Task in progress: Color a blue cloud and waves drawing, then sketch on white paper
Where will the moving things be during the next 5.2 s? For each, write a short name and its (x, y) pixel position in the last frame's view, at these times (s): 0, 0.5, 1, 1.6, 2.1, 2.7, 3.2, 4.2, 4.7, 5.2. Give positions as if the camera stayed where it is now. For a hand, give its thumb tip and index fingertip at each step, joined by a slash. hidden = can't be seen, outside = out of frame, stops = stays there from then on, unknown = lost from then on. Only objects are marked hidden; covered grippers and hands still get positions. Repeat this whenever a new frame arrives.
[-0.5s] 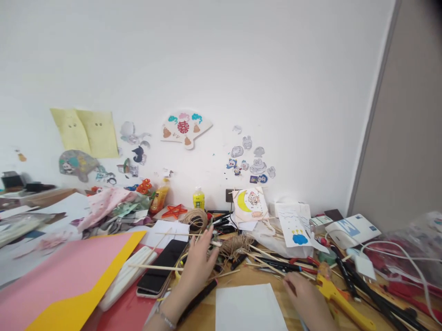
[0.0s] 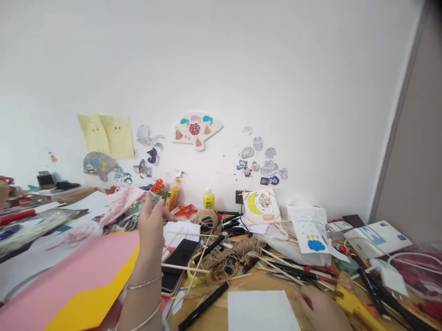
left hand: (166, 200)/(147, 192) (171, 201)/(159, 189) (176, 200)/(178, 198) (177, 201)/(159, 190) (182, 201)/(165, 190) (187, 196)/(190, 204) (186, 198)/(193, 208) (180, 200)/(160, 191) stops
right hand: (300, 291)/(301, 306) (302, 287)/(300, 298) (303, 287)/(301, 299) (301, 287)/(302, 302) (304, 289)/(302, 300) (307, 290)/(305, 300) (305, 291)/(308, 309) (307, 299)/(306, 316) stops

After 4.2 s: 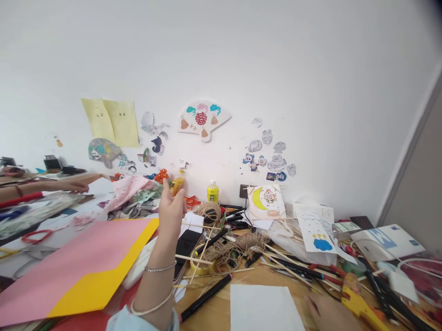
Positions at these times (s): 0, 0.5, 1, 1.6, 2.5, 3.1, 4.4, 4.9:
light blue pen: hidden hidden hidden hidden outside (316, 307) (297, 291) (299, 290)
left hand: (186, 191)/(164, 180) (187, 192)/(163, 180) (188, 191)/(164, 181) (189, 191)/(165, 181) (197, 189)/(196, 186) (256, 228)/(254, 223) outside/(297, 296) outside/(296, 289)
right hand: (309, 295)/(307, 311) (310, 298)/(308, 312) (310, 298)/(306, 310) (310, 301)/(307, 313) (313, 302)/(316, 314) (310, 290)/(307, 292) (303, 294)/(300, 292) (303, 290)/(300, 288)

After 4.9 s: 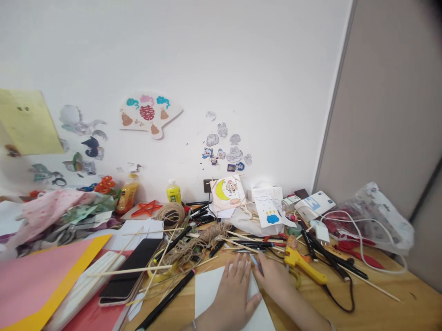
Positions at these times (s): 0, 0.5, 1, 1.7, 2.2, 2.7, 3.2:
light blue pen: (256, 264) (276, 239) (300, 251) (336, 235) (322, 236) (309, 237) (296, 238)
yellow hot glue gun: (300, 261) (300, 261) (296, 254) (328, 225) (323, 229) (318, 234) (313, 239)
left hand: (261, 298)/(253, 265) (260, 304)/(253, 271) (259, 305)/(254, 272) (264, 310)/(255, 273) (265, 312)/(255, 274) unknown
right hand: (258, 263)/(257, 262) (279, 245)/(276, 242) (304, 265)/(303, 261) (319, 234)/(320, 232) unknown

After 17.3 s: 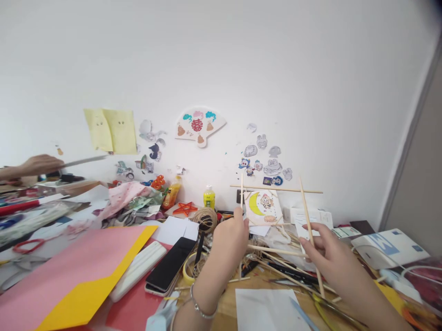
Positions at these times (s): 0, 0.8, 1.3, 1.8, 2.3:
right hand: (302, 238)/(299, 231) (308, 236)/(308, 237) stops

